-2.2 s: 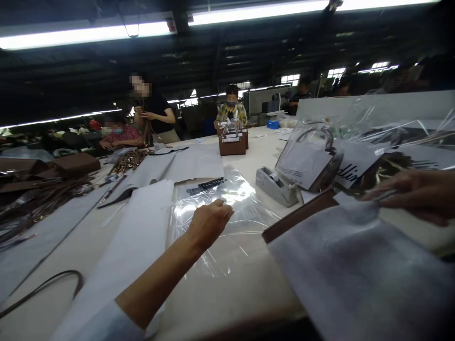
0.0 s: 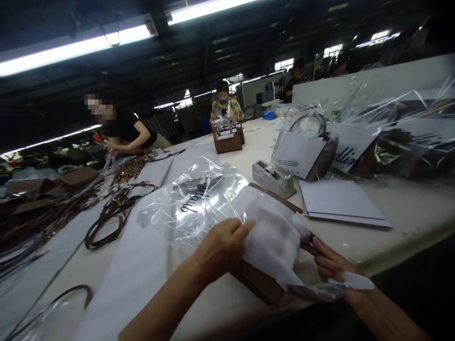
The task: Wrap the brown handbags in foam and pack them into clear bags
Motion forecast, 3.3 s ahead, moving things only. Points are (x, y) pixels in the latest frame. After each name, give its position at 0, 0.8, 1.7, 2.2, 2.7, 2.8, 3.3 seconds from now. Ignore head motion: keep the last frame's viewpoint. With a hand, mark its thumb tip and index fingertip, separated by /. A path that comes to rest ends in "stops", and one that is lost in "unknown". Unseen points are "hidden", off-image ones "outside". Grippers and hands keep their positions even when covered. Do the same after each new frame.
brown handbag wrapped in white foam: (267, 239) (239, 230) (232, 232) (230, 236) (220, 227) (226, 228) (230, 229)
clear plastic bag with black lettering: (199, 207) (185, 208) (187, 213) (185, 212) (201, 208) (205, 204) (212, 205)
left hand: (240, 238)/(256, 227) (189, 242)/(197, 237) (216, 281)/(220, 299) (235, 193)/(223, 183) (247, 216)/(255, 206) (232, 229)/(242, 211) (203, 246)/(206, 243)
right hand: (313, 243)/(313, 248) (281, 236)/(279, 235) (272, 232)/(274, 236) (269, 230)/(267, 234) (266, 227)/(262, 229) (270, 231)/(268, 233) (268, 232)/(270, 235)

